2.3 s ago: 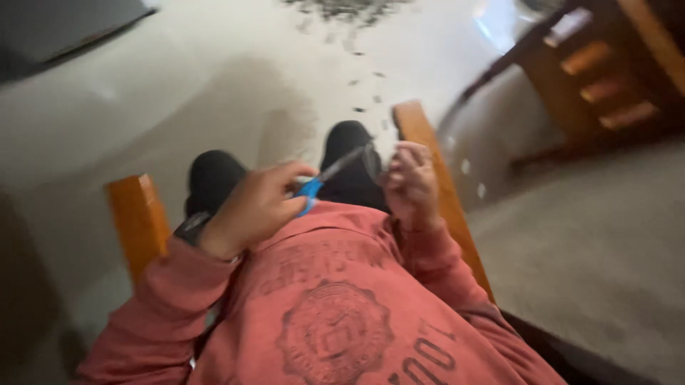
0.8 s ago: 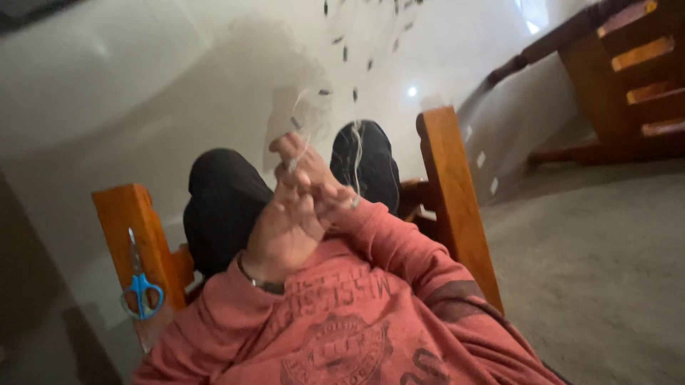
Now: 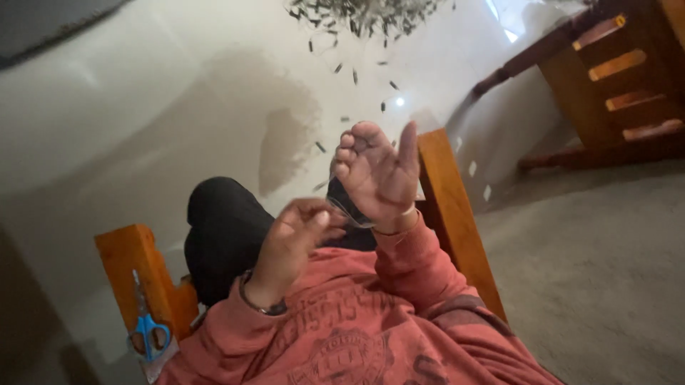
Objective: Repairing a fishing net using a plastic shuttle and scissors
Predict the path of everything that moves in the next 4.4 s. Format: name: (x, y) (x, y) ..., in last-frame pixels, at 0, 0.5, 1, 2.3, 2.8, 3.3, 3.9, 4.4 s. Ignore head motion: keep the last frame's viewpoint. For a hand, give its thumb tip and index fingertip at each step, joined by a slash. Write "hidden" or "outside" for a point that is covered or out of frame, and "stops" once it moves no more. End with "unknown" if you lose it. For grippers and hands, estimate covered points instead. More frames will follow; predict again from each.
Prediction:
green plastic netting shuttle: hidden (371, 346) (196, 264) (286, 244) (342, 292) (371, 254) (372, 265) (298, 247)
clear fishing net with weighted line: (359, 176) (406, 155) (417, 163) (392, 183) (407, 182) (409, 178) (406, 183) (421, 173)
left hand: (320, 218)/(323, 209) (227, 326)/(292, 354) (233, 266)/(246, 257) (299, 226)/(308, 229) (383, 258)/(375, 224) (397, 229)/(391, 231) (385, 249)/(396, 227) (302, 239)/(296, 208)
right hand: (414, 129)/(359, 129) (447, 172)/(411, 172) (448, 185)/(411, 188) (409, 198)/(396, 206) (415, 205)/(403, 211) (409, 198)/(400, 205) (409, 219)/(394, 217) (437, 193)/(426, 205)

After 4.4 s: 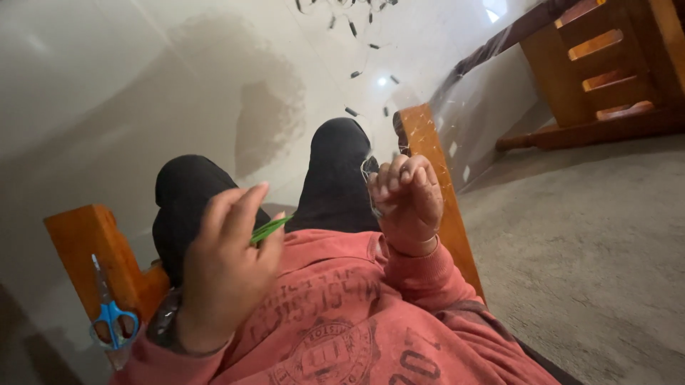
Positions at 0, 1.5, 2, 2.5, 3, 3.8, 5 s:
green plastic netting shuttle: (268, 230) (308, 238) (302, 248) (323, 250) (368, 256) (276, 310) (357, 307)
clear fishing net with weighted line: (401, 150) (393, 197) (396, 199) (417, 202) (416, 204) (414, 198) (413, 196)
left hand: (272, 222)/(265, 188) (340, 219)/(345, 227) (341, 242)/(340, 244) (339, 245)/(364, 219) (406, 271)/(410, 240) (308, 299)/(312, 268) (359, 293)/(363, 301)
right hand: (418, 172)/(406, 184) (411, 245)/(407, 242) (426, 244)/(421, 244) (437, 248)/(436, 250) (411, 259)/(411, 250) (421, 243)/(419, 240) (404, 243)/(426, 243)

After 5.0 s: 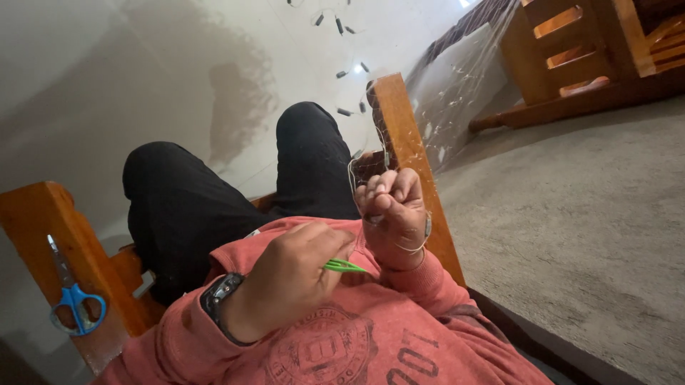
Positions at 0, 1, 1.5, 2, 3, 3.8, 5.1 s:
green plastic netting shuttle: (334, 265) (327, 227) (337, 256) (338, 250) (332, 254) (318, 214) (316, 211)
clear fishing net with weighted line: (385, 155) (391, 166) (380, 160) (383, 160) (380, 164) (385, 165) (393, 167)
left hand: (335, 252)/(339, 259) (349, 216)/(350, 213) (363, 235)/(362, 232) (360, 234)/(357, 230) (353, 229)/(351, 232) (312, 219)/(334, 191) (342, 224)/(357, 191)
right hand: (378, 201)/(400, 201) (358, 223)/(381, 233) (378, 213)/(396, 215) (379, 210)/(396, 210) (373, 215)/(373, 200) (373, 208)/(377, 208) (366, 220)/(373, 221)

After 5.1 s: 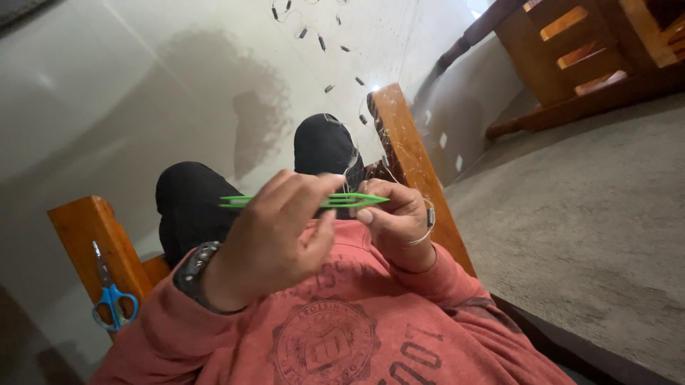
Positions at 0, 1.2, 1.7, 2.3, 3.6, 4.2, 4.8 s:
green plastic netting shuttle: (305, 201) (335, 255) (354, 292) (369, 284) (363, 286) (217, 258) (259, 297)
clear fishing net with weighted line: (380, 163) (374, 150) (380, 150) (368, 152) (371, 155) (372, 154) (378, 155)
left hand: (330, 213)/(340, 180) (334, 221)/(324, 184) (370, 240)/(361, 222) (370, 226)/(359, 211) (372, 234)/(361, 214) (222, 266)/(211, 257) (296, 300)/(298, 301)
right hand: (358, 213)/(365, 214) (379, 202)/(381, 202) (384, 207)/(387, 206) (389, 213)/(394, 212) (391, 220)/(395, 216) (378, 217)/(382, 215) (372, 208)/(374, 205)

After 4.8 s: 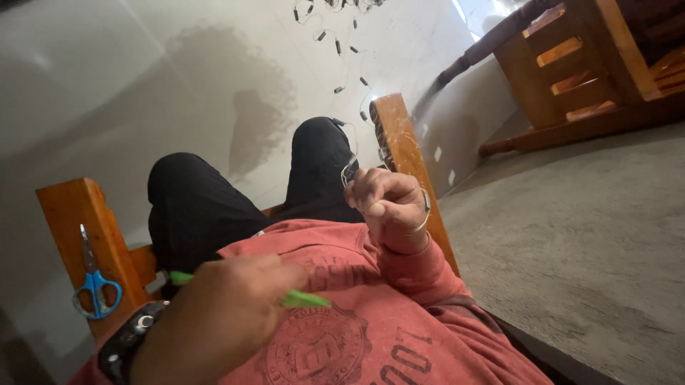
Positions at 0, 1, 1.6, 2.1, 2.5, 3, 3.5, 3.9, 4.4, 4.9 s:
green plastic netting shuttle: (252, 290) (268, 200) (354, 206) (305, 272) (332, 275) (329, 267) (343, 249) (319, 194) (212, 258) (317, 295)
left hand: (289, 296)/(291, 297) (305, 208)/(326, 177) (393, 227)/(369, 221) (292, 275)/(307, 265) (340, 227)/(335, 200) (345, 228)/(342, 208) (350, 201)/(347, 154) (308, 185)/(303, 175) (256, 266)/(253, 238) (307, 303)/(347, 289)
right hand: (371, 209)/(373, 206) (360, 215)/(363, 213) (350, 207)/(353, 203) (372, 201)/(371, 203) (379, 209)/(379, 208) (391, 214)/(388, 211) (383, 219)/(383, 214) (379, 220)/(381, 217) (379, 215)/(378, 213) (353, 222)/(357, 219)

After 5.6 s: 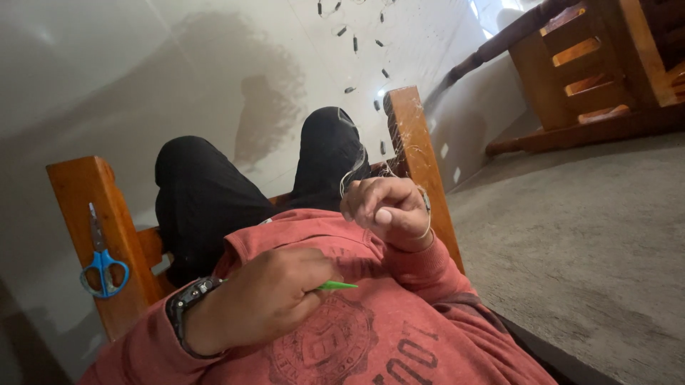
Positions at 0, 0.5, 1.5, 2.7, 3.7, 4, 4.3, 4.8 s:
green plastic netting shuttle: (324, 286) (311, 276) (306, 243) (344, 231) (326, 210) (378, 272) (314, 314) (277, 264)
left hand: (319, 290)/(319, 295) (325, 278)/(314, 285) (319, 253)/(330, 235) (340, 226)/(351, 192) (381, 223)/(409, 212) (390, 326)/(392, 329) (300, 368)/(264, 358) (255, 268)/(230, 257)
right hand: (378, 217)/(366, 216) (373, 221)/(365, 219) (368, 220)/(373, 219) (379, 209)/(374, 210) (364, 226)/(366, 227) (356, 209)/(356, 212) (374, 218)/(371, 218) (381, 222)/(377, 226)

